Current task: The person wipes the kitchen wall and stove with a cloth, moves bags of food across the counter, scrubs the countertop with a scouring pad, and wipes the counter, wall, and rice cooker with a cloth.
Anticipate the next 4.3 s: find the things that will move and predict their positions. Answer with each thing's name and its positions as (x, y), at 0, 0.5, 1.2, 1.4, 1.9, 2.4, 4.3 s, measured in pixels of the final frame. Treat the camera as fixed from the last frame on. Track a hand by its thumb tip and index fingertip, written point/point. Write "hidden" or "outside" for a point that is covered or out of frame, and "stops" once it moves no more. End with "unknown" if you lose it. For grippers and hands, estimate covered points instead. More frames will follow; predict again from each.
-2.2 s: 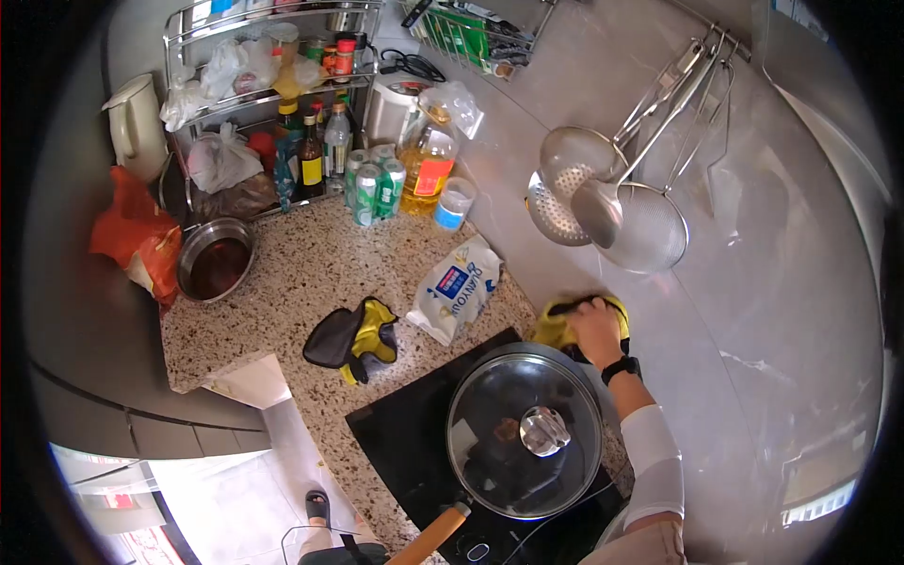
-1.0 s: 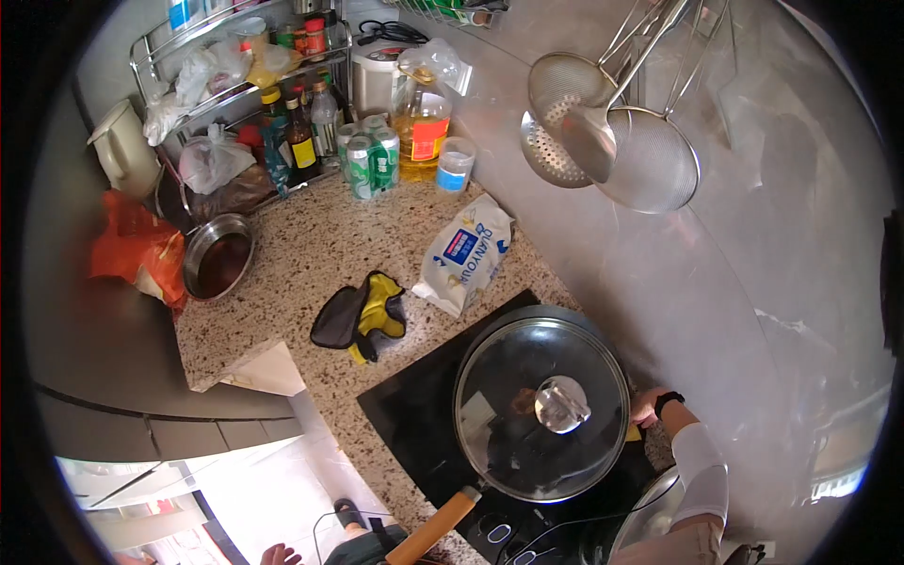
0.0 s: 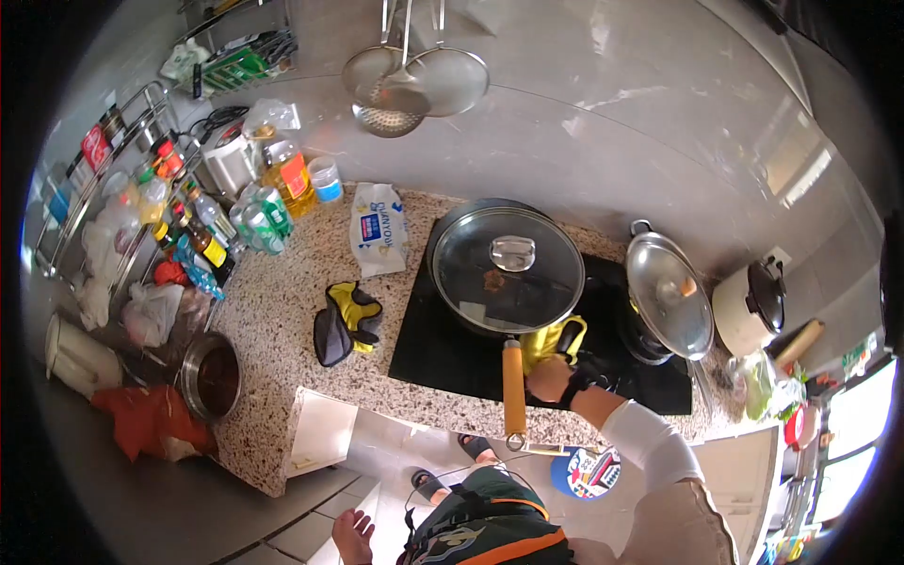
large yellow and grey cloth: (552, 343) (437, 371) (445, 379) stops
white and blue wipes pack: (377, 227) (377, 227) (377, 227) (374, 224) (273, 238) (245, 285) (243, 275)
left hand: (350, 514)/(352, 508) (376, 451)/(378, 448) (379, 276)/(369, 253) (371, 269)/(367, 254) (254, 268)/(247, 262) (222, 316)/(200, 302) (259, 290)/(242, 285)
right hand: (531, 381)/(538, 380) (443, 427)/(428, 404) (547, 453)/(546, 447) (518, 490)/(525, 487) (518, 496)/(520, 493) (505, 498)/(504, 496) (495, 500)/(490, 498)

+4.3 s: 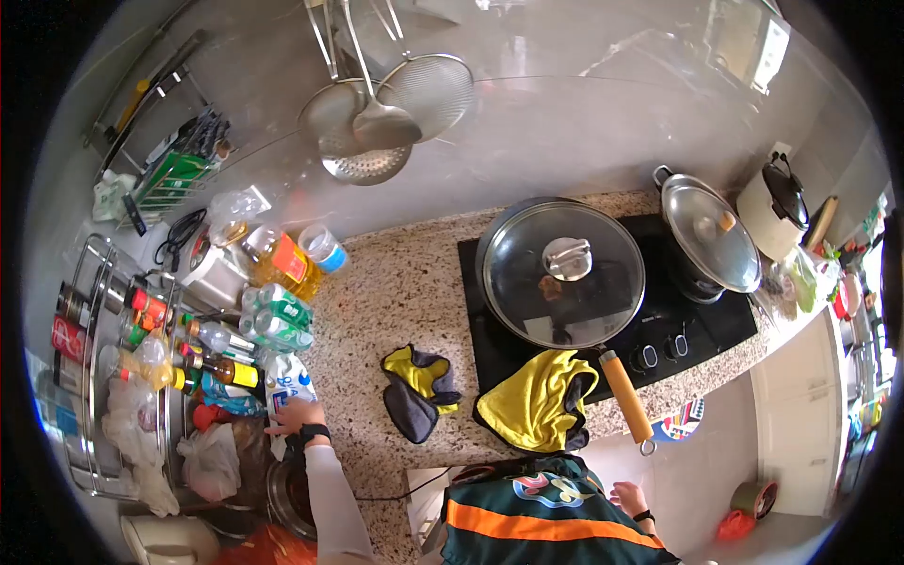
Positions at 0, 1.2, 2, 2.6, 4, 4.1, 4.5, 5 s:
large yellow and grey cloth: (537, 400) (445, 286) (363, 320) (358, 357) (495, 374) (524, 390) (647, 406) (667, 412)
small yellow and grey cloth: (418, 390) (418, 390) (418, 390) (412, 377) (668, 486) (673, 495) (668, 532) (633, 554)
left hand: (312, 397)/(291, 399) (462, 292)/(464, 263) (354, 326)/(336, 316) (447, 394)/(435, 370) (531, 369)/(520, 357) (565, 381)/(554, 369) (655, 424)/(656, 411) (658, 420)/(654, 403)
right hand: (617, 484)/(611, 483) (629, 508)/(626, 506) (621, 513)/(619, 512) (615, 494)/(611, 491) (684, 483)/(678, 476) (687, 496)/(683, 489) (678, 535)/(676, 529) (641, 559)/(637, 560)

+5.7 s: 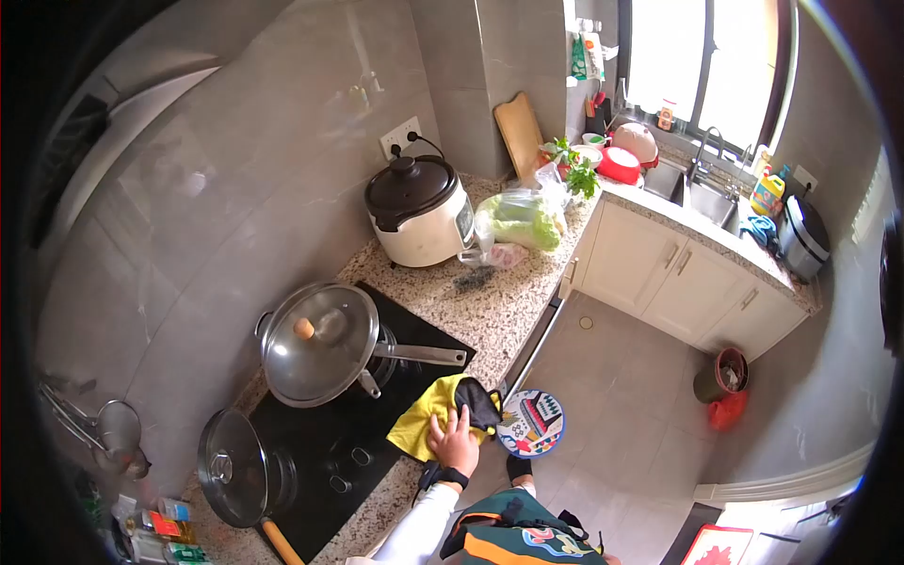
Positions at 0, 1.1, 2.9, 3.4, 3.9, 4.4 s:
large yellow and grey cloth: (444, 414) (451, 324) (483, 340) stops
small yellow and grey cloth: hidden (667, 437) hidden hidden (502, 294) (512, 290)
left hand: (470, 429)/(465, 404) (460, 320)/(449, 311) unknown
right hand: (600, 553)/(601, 553) (676, 424)/(676, 424) unknown

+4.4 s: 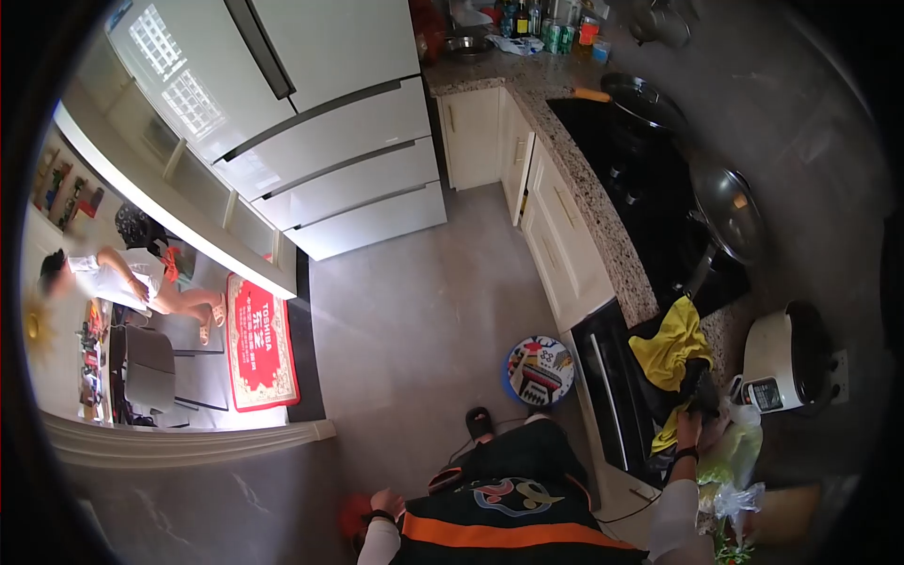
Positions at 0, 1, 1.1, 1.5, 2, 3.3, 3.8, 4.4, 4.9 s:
small yellow and grey cloth: (678, 421) (679, 413) (680, 412) (682, 409) (691, 404) (674, 417) (658, 425) (635, 437) (749, 479)
left hand: (393, 483)/(396, 484) (397, 485)/(402, 484) (395, 482)/(399, 482) (385, 492)/(388, 492) (397, 497)/(402, 494) (417, 529)/(412, 524) unknown
right hand: (683, 408)/(688, 411) (685, 402)/(687, 400) (686, 400)/(686, 399) (684, 401)/(687, 396) (689, 397)/(689, 392) (688, 397)/(696, 404) unknown

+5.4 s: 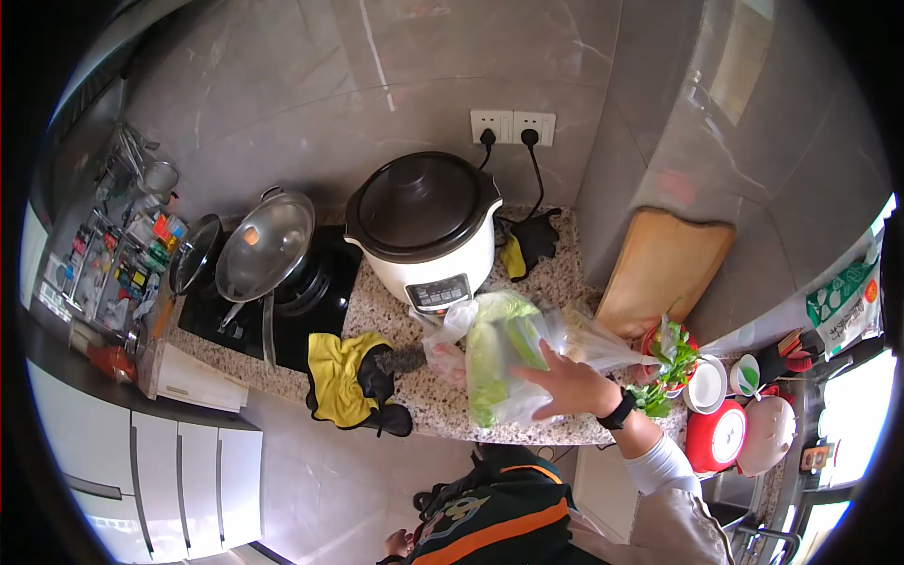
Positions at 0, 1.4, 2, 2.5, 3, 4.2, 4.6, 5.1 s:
bagged lettuce and celery bunch: (511, 359) (528, 365) (451, 336) (366, 411) (322, 473) (328, 524) (329, 512) hidden
clear bag of noodles: (590, 340) (590, 340) (590, 340) (590, 340) (559, 361) (550, 352) stops
small plastic bag of meat: (445, 353) (445, 353) (445, 353) (445, 353) (445, 353) (456, 346) (493, 355) (551, 393)
left hand: (406, 522)/(406, 524) (537, 366)/(527, 330) (455, 331)/(460, 344) (349, 415)/(357, 426) (327, 491)/(311, 471) (305, 531)/(321, 538) (344, 528)/(320, 511) unknown
right hand: (538, 404)/(525, 361) (473, 437)/(473, 410) (531, 466)/(529, 451) (546, 433)/(544, 421) (592, 348)/(591, 346) (441, 374)/(451, 343) (521, 350)/(488, 344) unknown

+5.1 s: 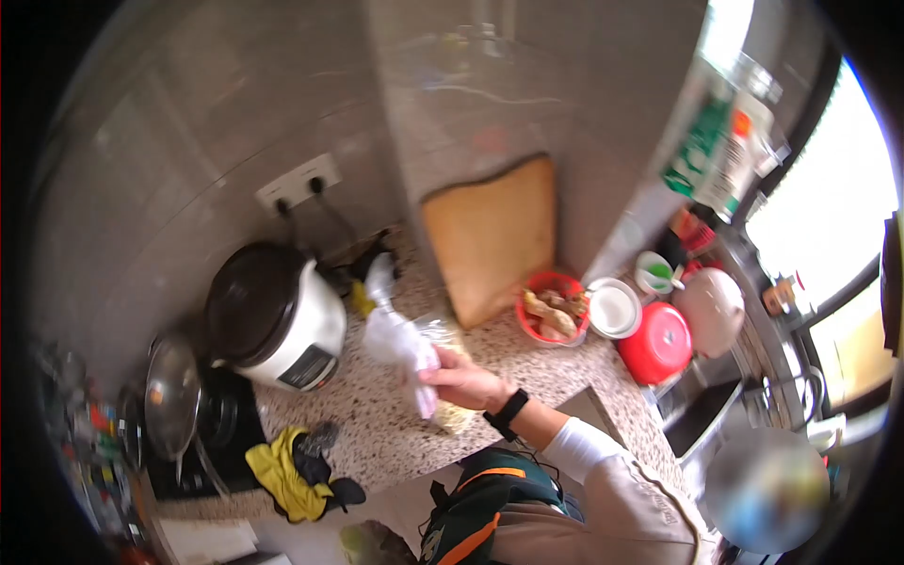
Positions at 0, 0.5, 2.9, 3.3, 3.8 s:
small plastic bag of meat: (443, 411) (523, 414) hidden hidden hidden

